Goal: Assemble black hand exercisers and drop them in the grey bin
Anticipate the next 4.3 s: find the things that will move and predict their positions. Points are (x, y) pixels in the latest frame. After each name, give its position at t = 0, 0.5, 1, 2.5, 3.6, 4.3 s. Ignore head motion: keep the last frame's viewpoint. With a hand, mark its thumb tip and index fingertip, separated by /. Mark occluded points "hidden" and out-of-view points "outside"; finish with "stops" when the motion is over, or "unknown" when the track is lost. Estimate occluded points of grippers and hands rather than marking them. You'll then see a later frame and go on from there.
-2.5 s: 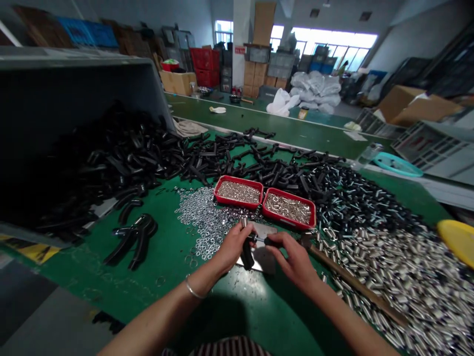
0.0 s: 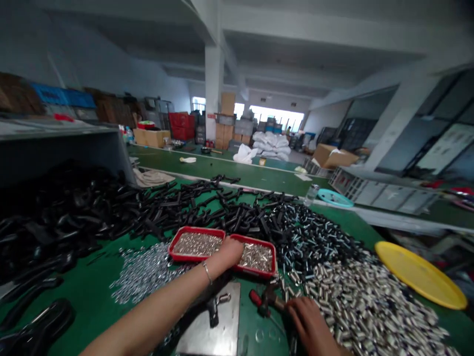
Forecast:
wooden-handled claw hammer: (289, 312) hidden hidden (254, 309) (272, 331) (272, 331)
black exerciser handle with metal cylinder: (213, 311) (213, 311) (213, 311) (209, 305) (214, 309) (226, 335)
black hooked exerciser handle: hidden hidden hidden hidden (154, 217) (201, 332)
left hand: (241, 252)/(242, 255) (239, 250)/(241, 253) (240, 245)/(240, 246) (219, 319)/(211, 274) (160, 222)/(161, 212) (216, 285)/(222, 296)

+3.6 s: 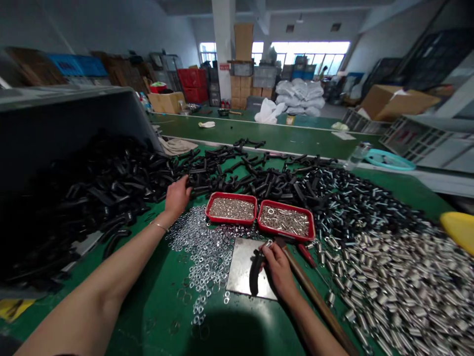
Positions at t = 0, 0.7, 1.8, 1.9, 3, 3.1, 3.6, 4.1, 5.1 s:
wooden-handled claw hammer: (311, 290) (311, 290) (311, 290) (311, 290) (311, 290) (311, 290) hidden hidden (300, 272)
black exerciser handle with metal cylinder: (256, 269) (269, 291) (260, 314) (259, 312) (249, 277) (249, 277) (249, 277) (249, 279) (253, 271)
black hooked exerciser handle: (186, 185) (245, 285) (263, 268) (262, 267) (255, 254) stops
left hand: (193, 190)/(191, 181) (257, 250)/(261, 259) (275, 300)/(255, 273) (271, 299)/(254, 270) (272, 214)/(271, 215) (268, 222)/(267, 223) (249, 255)/(250, 259) (250, 259)/(251, 262) (252, 275)/(255, 256)
right hand: (264, 246)/(262, 252) (272, 257)/(270, 258) (267, 279)/(261, 283) (261, 277)/(258, 285) (286, 211)/(286, 212) (290, 214)/(289, 215) (266, 247)/(267, 251) (262, 252)/(265, 254) (300, 281)/(298, 273)

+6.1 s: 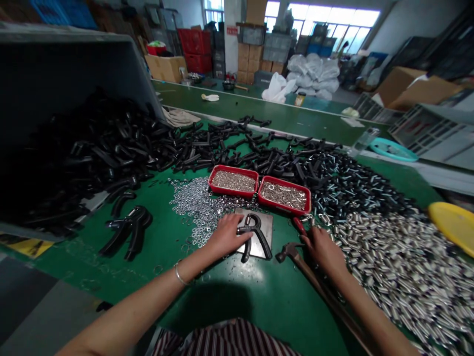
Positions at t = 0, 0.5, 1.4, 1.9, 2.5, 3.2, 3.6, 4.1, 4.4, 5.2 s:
wooden-handled claw hammer: (321, 291) (321, 291) (321, 291) (321, 291) (321, 291) (321, 291) hidden hidden hidden (314, 260)
red-handled screwdriver: (302, 231) (288, 214) (255, 207) (284, 226) hidden hidden hidden (289, 226) stops
left hand: (249, 232)/(245, 218) (249, 234)/(249, 220) (248, 233)/(249, 220) (247, 228)/(250, 215) (227, 179)/(227, 179) (252, 222)/(250, 224) (250, 225)/(249, 225) (246, 218)/(249, 218) (236, 185)/(238, 187) (230, 176)/(229, 177)
right hand: (305, 236)/(308, 236) (284, 215)/(286, 215) (249, 211)/(252, 211) (285, 225)/(288, 225) (243, 185)/(245, 185) (246, 178)/(245, 180) (260, 220)/(262, 223) (254, 226)/(254, 227) (254, 228)/(252, 228) (301, 253)/(304, 257)

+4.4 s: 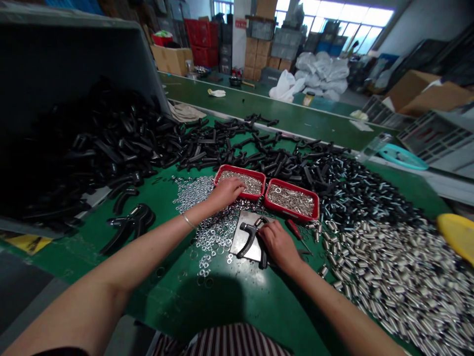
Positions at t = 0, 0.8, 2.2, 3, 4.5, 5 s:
wooden-handled claw hammer: hidden (321, 270) (309, 272) (307, 246) (302, 285) (322, 302)
black exerciser handle with metal cylinder: (248, 238) (248, 239) (250, 239) (251, 240) (123, 224) (121, 222)
black hooked exerciser handle: (264, 249) (265, 241) (265, 242) (265, 244) (138, 228) (139, 226)
left hand: (243, 188)/(245, 189) (237, 177)/(236, 179) (263, 215)/(264, 217) (265, 223)/(263, 215) (119, 225)/(116, 221) (178, 218)/(181, 220)
right hand: (260, 233)/(258, 233) (311, 264)/(313, 267) (298, 243)/(290, 252) (298, 235)/(293, 241) (300, 294)/(295, 276) (325, 261)/(318, 258)

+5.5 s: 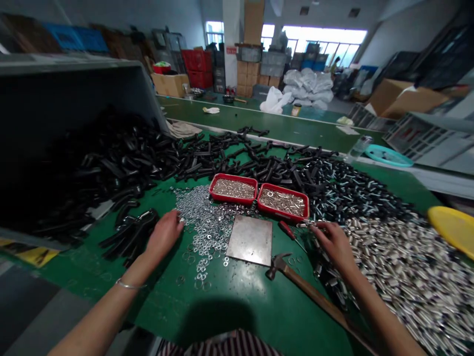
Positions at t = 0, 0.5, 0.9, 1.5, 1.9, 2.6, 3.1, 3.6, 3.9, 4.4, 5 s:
black curved exerciser handle: (125, 210) (125, 210) (125, 210) (112, 205) (157, 217) (248, 241) (251, 255) (238, 228) (249, 237) (246, 238) (250, 244)
silver metal cylinder: (313, 227) (258, 237) (257, 237) (273, 229) (272, 226) (268, 231) (261, 232) (241, 211) (247, 217) (246, 218) (250, 218)
left hand: (185, 221)/(185, 219) (256, 239)/(256, 236) (254, 241)/(257, 238) (151, 200)/(149, 201) unknown
right hand: (311, 226)/(312, 227) (260, 236)/(260, 238) (262, 238)/(258, 240) (270, 232)/(271, 227) (270, 228)/(271, 225) (266, 233)/(267, 229) (274, 235)/(270, 237) (297, 233)/(298, 234) (262, 228)/(258, 231) (254, 239)/(251, 230) (333, 226)/(329, 227)

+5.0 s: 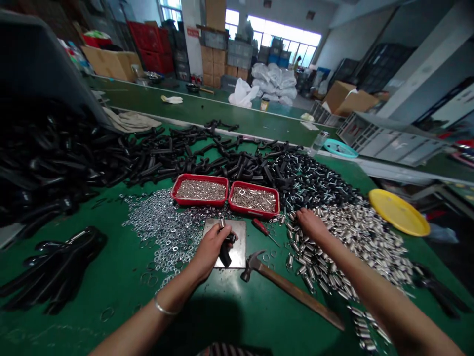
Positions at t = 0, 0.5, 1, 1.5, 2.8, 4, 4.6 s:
wooden-handled claw hammer: (293, 290) hidden hidden hidden hidden (283, 277) (267, 244)
black curved exerciser handle: (225, 249) (226, 248) (215, 253) (223, 247) (231, 253) (225, 240) (226, 243)
silver metal cylinder: (221, 222) (219, 220) (218, 218) (221, 231) (231, 232) stops
black-headed adjustment screw: (295, 214) (238, 233) (231, 238) hidden hidden hidden hidden
left hand: (231, 225)/(231, 231) (230, 222)/(233, 224) (227, 225)/(230, 227) (227, 230)/(225, 233) (232, 235)/(232, 236) (228, 223)/(228, 226) (230, 231)/(229, 233)
right hand: (303, 218)/(300, 220) (241, 234)/(242, 229) (236, 247)/(232, 239) (230, 235)/(228, 251) (229, 253)/(231, 257) (279, 279)/(283, 282) (267, 247)/(263, 236)

